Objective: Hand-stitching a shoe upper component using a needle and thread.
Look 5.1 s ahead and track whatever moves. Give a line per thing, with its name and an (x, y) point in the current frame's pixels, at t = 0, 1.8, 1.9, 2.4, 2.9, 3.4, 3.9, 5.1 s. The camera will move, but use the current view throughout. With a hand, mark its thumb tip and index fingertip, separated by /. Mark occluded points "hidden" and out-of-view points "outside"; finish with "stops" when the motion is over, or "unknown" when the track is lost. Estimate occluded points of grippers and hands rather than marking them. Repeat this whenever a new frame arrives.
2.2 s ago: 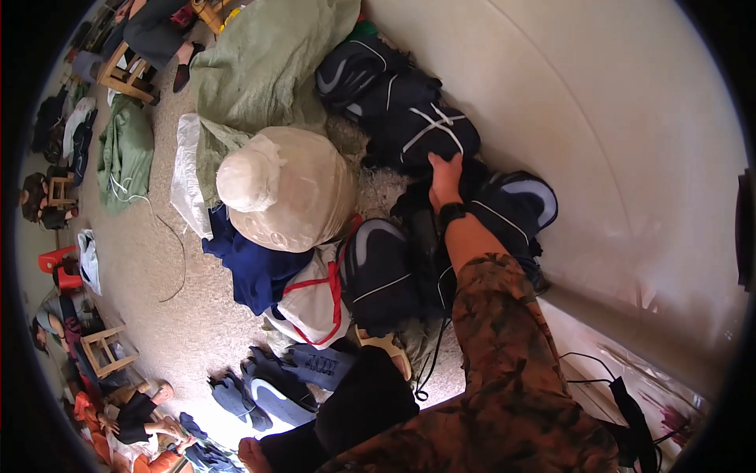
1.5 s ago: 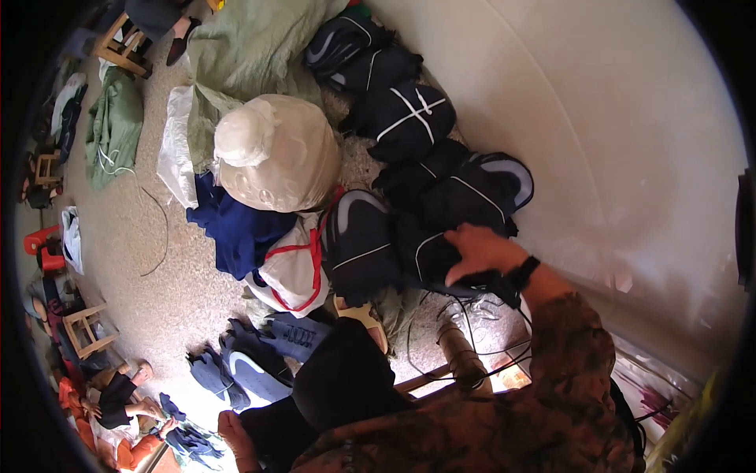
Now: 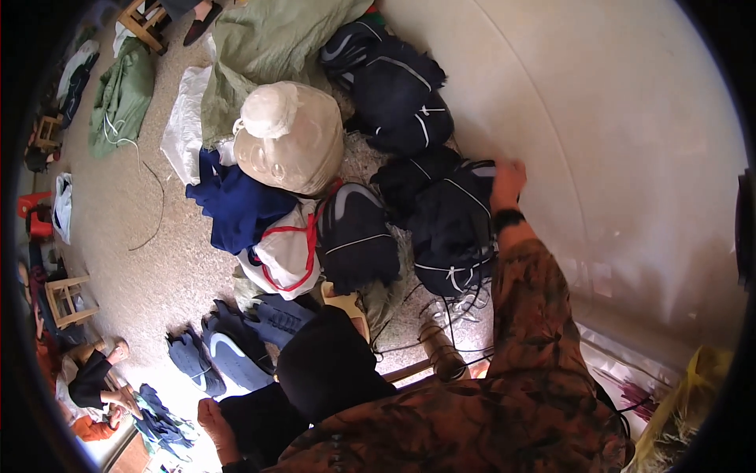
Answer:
bundle of navy uppers with grey toe trim: (458, 213) (408, 55) (402, 50) (395, 31) stops
black fabric bundle with thin string: (411, 177) (411, 177) (411, 177) (411, 177) (427, 177) (423, 190) (421, 194) (428, 188)
dark fabric bundle with knotted white ties: (451, 274) (451, 274) (451, 274) (451, 274) (451, 274) (451, 274) (451, 274) (457, 256)
right hand: (495, 158)/(509, 161) (457, 72)/(450, 80) (460, 78)/(456, 84) (437, 204)/(432, 217) (445, 190)/(428, 190) (450, 196)/(444, 203) (448, 200)/(442, 203) (498, 251)/(501, 255)

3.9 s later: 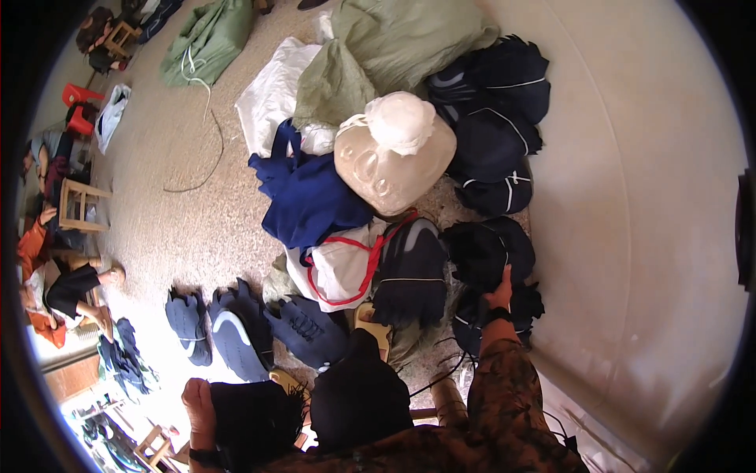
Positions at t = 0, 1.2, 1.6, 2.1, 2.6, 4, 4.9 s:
dark fabric bundle with knotted white ties: (501, 319) (492, 320) (492, 316) (502, 316) (517, 242) (509, 241) (509, 241)
bundle of navy uppers with grey toe trim: (412, 273) (412, 273) (412, 273) (412, 273) (412, 273) (386, 276) (388, 275)
right hand: (508, 265)/(497, 265) (530, 325)/(530, 329) (508, 335)/(498, 332) (512, 334)/(509, 327) (541, 270)/(530, 262) (398, 293)/(421, 275) (397, 286)/(422, 272)

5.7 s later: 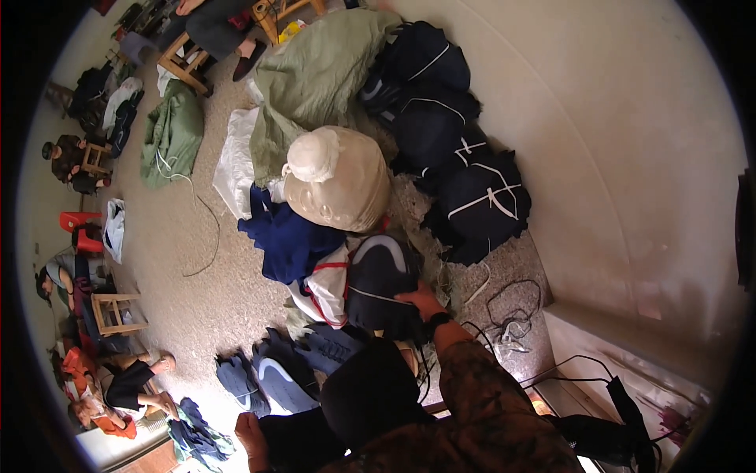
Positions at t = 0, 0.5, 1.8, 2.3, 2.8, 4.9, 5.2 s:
bundle of navy uppers with grey toe trim: (384, 287) (413, 295) (477, 151) stops
short white string: hidden hidden hidden (277, 463) hidden outside outside
left hand: (250, 415)/(253, 420) (251, 415)/(254, 419) (254, 420)/(260, 425) (277, 468)/(283, 470) outside outside outside
right hand: (397, 295)/(401, 281) (435, 311)/(432, 285) (432, 298)/(434, 282) (321, 385)/(322, 369) (359, 413)/(328, 392) outside outside

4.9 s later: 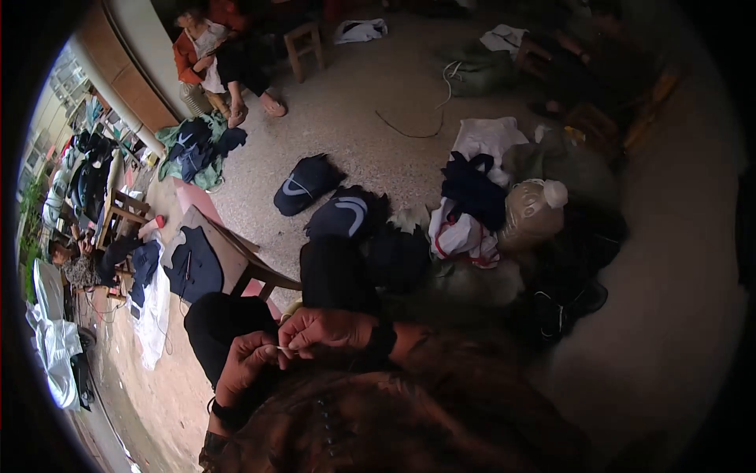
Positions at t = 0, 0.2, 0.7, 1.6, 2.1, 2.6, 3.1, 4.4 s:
small wooden stool: (219, 263) (219, 263) (219, 263) (221, 270) (238, 293) stops
single navy shoe upper: (194, 265) (194, 265) (194, 265) (204, 275) (225, 300) (218, 305) (226, 301) (218, 300)
pink needle with black thread: (189, 263) (189, 263) (189, 263) (189, 263) (189, 263) (189, 263) (220, 291) (224, 302)
short white string: (281, 349) (280, 361) (273, 319) hidden hidden hidden hidden (357, 237)
left hand: (273, 346)/(278, 355) (268, 359)/(274, 365) (238, 345)/(242, 338) (215, 316)/(215, 308) (235, 343)/(233, 335) (218, 327)/(213, 327) (226, 306)/(220, 302) (221, 314)/(221, 318)
right hand: (293, 345)/(295, 353) (294, 360)/(283, 369) (275, 322)/(260, 314) (247, 261)/(257, 259) (266, 291)/(274, 287) (247, 283)/(250, 275) (242, 295)/(230, 273) (360, 221)/(354, 218)

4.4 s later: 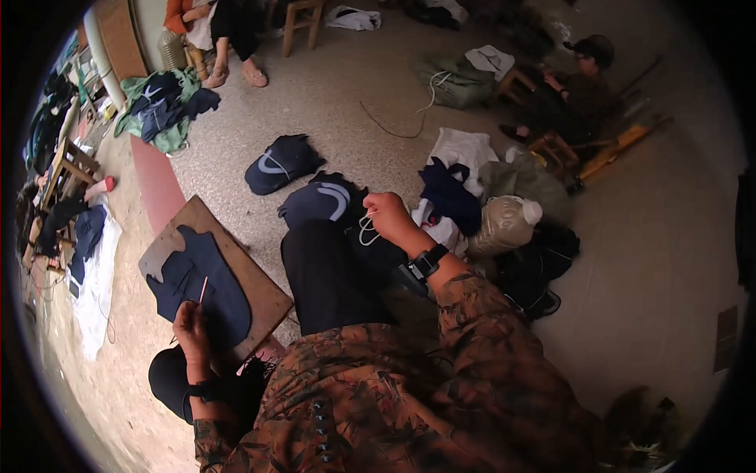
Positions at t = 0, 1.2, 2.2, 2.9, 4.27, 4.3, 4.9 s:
single navy shoe upper: (203, 287) (203, 287) (203, 287) (222, 305) stops
pink needle with black thread: (203, 291) (156, 300) (179, 300) (204, 310) (216, 296) stops
left hand: (198, 306)/(199, 311) (157, 310)/(156, 312) (180, 314)/(183, 316) (210, 317)/(206, 313) (239, 322)/(233, 312) (240, 322)/(233, 311) (242, 322)/(231, 303)
right hand: (372, 213)/(367, 209) (538, 217)/(537, 216) (249, 287)/(236, 269) (256, 334)/(231, 308) (243, 289)/(230, 280) (241, 288)/(231, 280) (234, 291)/(233, 285)

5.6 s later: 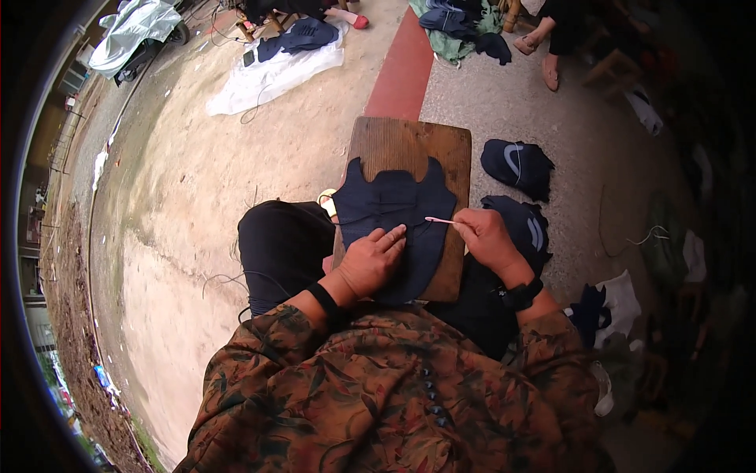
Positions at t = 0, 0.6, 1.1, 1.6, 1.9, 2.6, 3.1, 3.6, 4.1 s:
pink needle with black thread: (441, 220) (419, 228) (424, 226) (450, 211) (478, 195) (615, 195) (430, 203) (426, 206) (402, 233)
left hand: (395, 253)/(403, 240) (400, 234)/(394, 213) (402, 233)/(398, 229) (406, 247)/(402, 239) (401, 261)/(406, 242) (399, 254)/(402, 231) (390, 225)/(394, 205) (387, 204)/(384, 201) (391, 220)/(394, 226)
right hand: (458, 225)/(461, 227) (426, 236)/(436, 242) (417, 226)/(415, 226) (428, 210)/(422, 214) (463, 197)/(460, 201) (597, 202)/(593, 208) (423, 221)/(424, 225) (424, 224)/(426, 222) (403, 238)/(400, 240)

